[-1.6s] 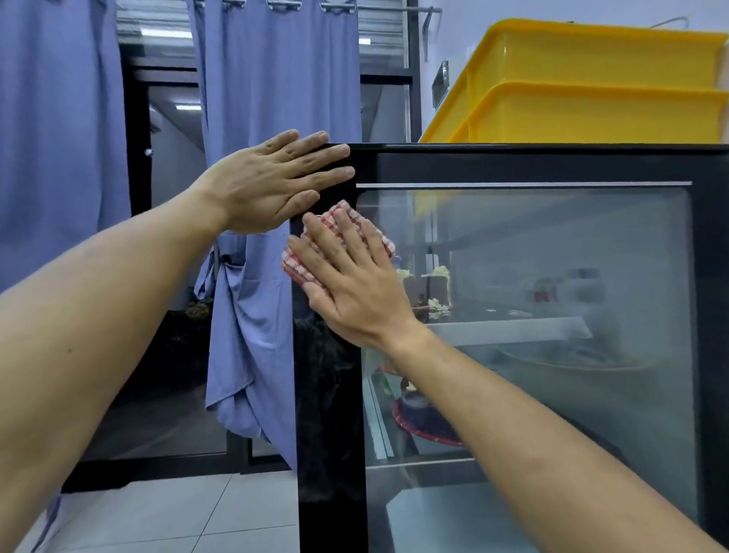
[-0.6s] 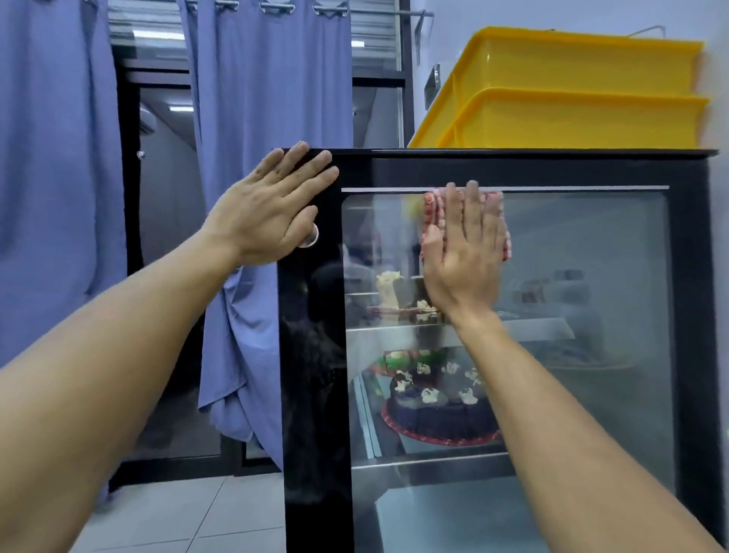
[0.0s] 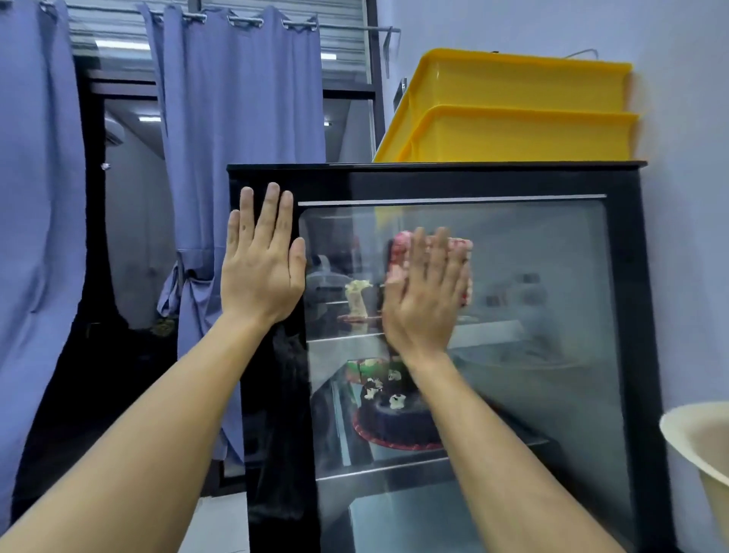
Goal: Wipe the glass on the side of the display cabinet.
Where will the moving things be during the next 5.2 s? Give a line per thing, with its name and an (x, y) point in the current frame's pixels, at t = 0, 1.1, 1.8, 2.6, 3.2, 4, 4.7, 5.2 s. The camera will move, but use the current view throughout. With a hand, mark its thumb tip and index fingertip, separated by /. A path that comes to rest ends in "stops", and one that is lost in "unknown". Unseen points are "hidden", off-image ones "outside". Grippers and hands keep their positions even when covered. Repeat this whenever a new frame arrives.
red and white checkered cloth: (431, 269) (454, 268) (574, 223) (646, 299) (516, 265) (307, 301) (264, 305) (417, 272)
left hand: (294, 240)/(278, 194) (301, 244)/(275, 197) (298, 243)/(275, 197) (298, 242)/(273, 196) (298, 242)/(275, 195) (287, 251)/(320, 218) (285, 232)/(317, 205) (289, 238)/(306, 199)
right hand: (404, 264)/(428, 227) (425, 277)/(438, 235) (554, 216)/(573, 191) (640, 280)/(666, 295) (496, 251)/(530, 230) (283, 317)/(283, 272) (242, 321)/(242, 278) (385, 272)/(416, 231)

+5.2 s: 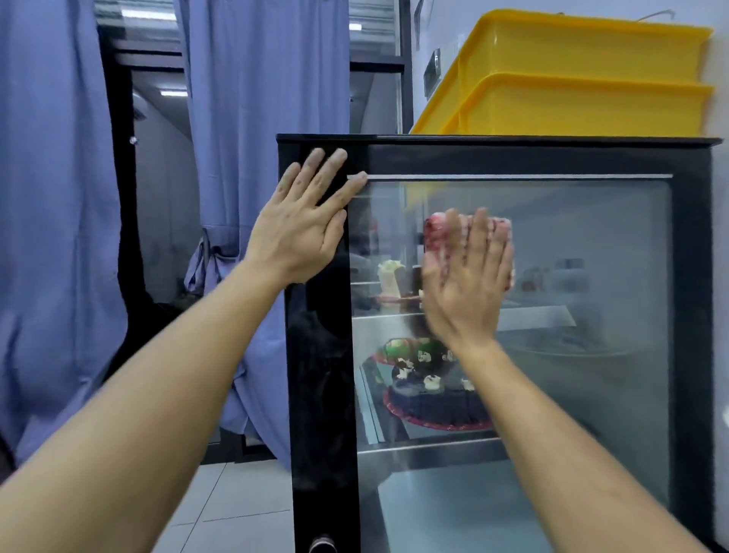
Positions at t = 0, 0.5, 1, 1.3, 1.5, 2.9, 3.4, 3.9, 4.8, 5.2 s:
red and white checkered cloth: (468, 251) (502, 283) (569, 316) (552, 237) (618, 316) hidden (547, 275) (486, 268) (333, 274) (331, 359)
left hand: (338, 212)/(356, 171) (343, 230)/(314, 180) (348, 235)/(317, 188) (348, 236)/(317, 190) (347, 235)/(317, 190) (347, 235)/(315, 189) (346, 236)/(316, 190) (331, 233)/(343, 184) (333, 227)/(347, 182) (336, 230)/(342, 186)
right hand: (434, 250)/(469, 207) (474, 281)/(499, 246) (551, 304)/(583, 279) (529, 241)/(546, 204) (601, 300)/(632, 290) unknown

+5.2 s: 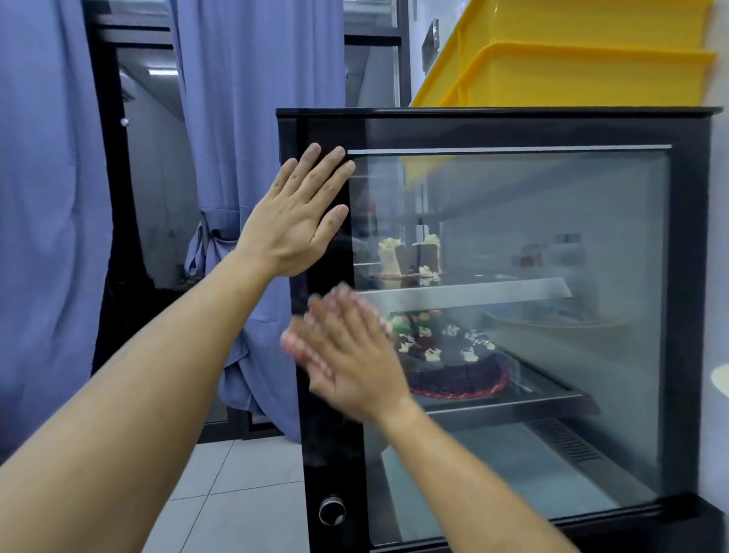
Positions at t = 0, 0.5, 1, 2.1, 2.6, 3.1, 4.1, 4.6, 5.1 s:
red and white checkered cloth: (336, 332) (431, 343) (440, 350) (541, 238) (582, 233) (623, 228) (654, 310) (518, 269) (409, 285)
left hand: (338, 205)/(343, 161) (358, 250)/(324, 201) (355, 231)/(317, 181) (362, 234)/(318, 182) (362, 234)/(319, 181) (361, 234)/(317, 182) (361, 234)/(318, 181) (351, 234)/(317, 180) (337, 204)/(325, 151)
right hand: (311, 353)/(304, 309) (398, 359)/(397, 317) (405, 366)/(413, 320) (512, 239)/(533, 202) unknown

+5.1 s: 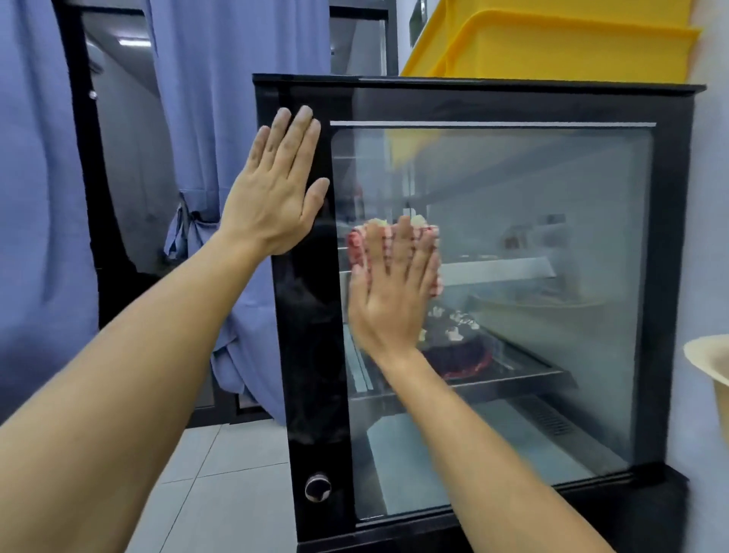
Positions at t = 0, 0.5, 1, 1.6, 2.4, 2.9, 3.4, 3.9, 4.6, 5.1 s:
red and white checkered cloth: (394, 262) (327, 255) (302, 309) (485, 290) (424, 315) (489, 300) (565, 259) (661, 321) (665, 321) (608, 319)
left hand: (319, 178)/(307, 121) (310, 175)/(311, 123) (308, 175)/(308, 122) (327, 209)/(299, 159) (331, 229)/(302, 183) stops
right hand: (362, 262)/(384, 221) (292, 269)/(304, 221) (275, 330)/(271, 286) (456, 293)/(480, 256) (392, 337)/(392, 292) (462, 320)/(457, 280) (536, 266)/(553, 228) (651, 315)/(677, 313) (666, 303)/(689, 308) (592, 305)/(631, 297)

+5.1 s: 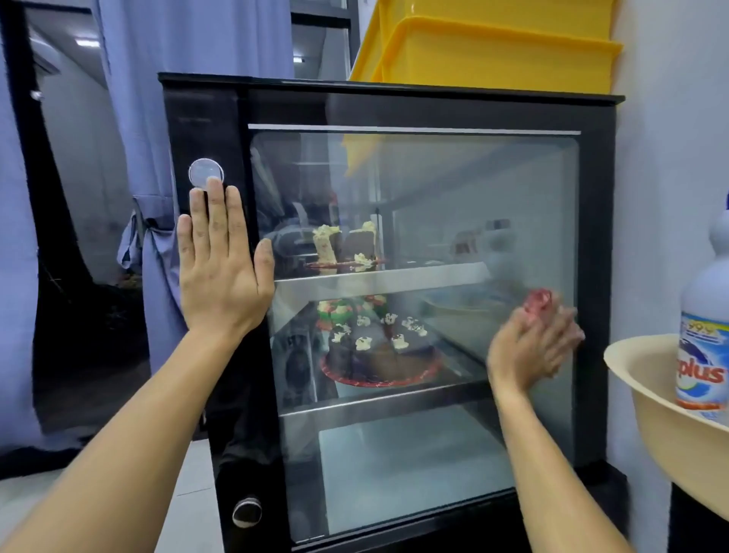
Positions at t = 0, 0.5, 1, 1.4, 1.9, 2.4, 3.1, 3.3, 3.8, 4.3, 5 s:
red and white checkered cloth: (542, 323) (434, 332) (340, 366) (238, 411) (245, 428) (387, 347) (383, 425) (359, 336) (412, 339) (429, 322) (594, 278)
left hand: (257, 238)/(218, 189) (259, 240)/(222, 188) (247, 195)/(232, 136) (242, 194)/(228, 137) (254, 203)/(228, 144) (257, 218)/(224, 165) (258, 245)/(223, 192) (257, 246)/(222, 193) (262, 248)/(223, 195) stops
right hand: (526, 310)/(564, 300) (403, 331)/(427, 292) (308, 380)/(313, 336) (211, 429)/(210, 385) (206, 452)/(216, 402) (362, 343)/(383, 306) (354, 428)/(372, 386) (338, 347)/(337, 305) (385, 359)/(381, 320) (404, 341)/(402, 302) (592, 272)/(613, 260)

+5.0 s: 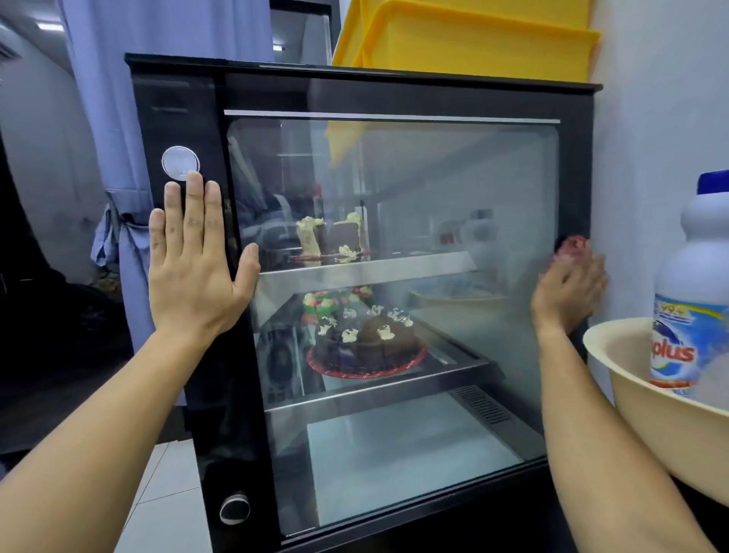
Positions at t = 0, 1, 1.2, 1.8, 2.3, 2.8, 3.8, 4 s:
red and white checkered cloth: (573, 265) (396, 406) (433, 344) (257, 344) (218, 328) (292, 363) (361, 387) (509, 338)
left hand: (246, 243)/(199, 185) (244, 243)/(199, 184) (247, 244)/(202, 187) (235, 241)/(206, 183) (225, 231)/(215, 166) (242, 248)/(207, 190) (249, 281)/(212, 228) (249, 282)/(212, 229)
right hand: (571, 258)/(591, 247) (368, 421)/(373, 379) (406, 340)/(432, 309) (221, 349)/(239, 305) (184, 334)/(204, 292) (257, 377)/(271, 331) (332, 416)/(324, 373) (486, 337)/(517, 312)

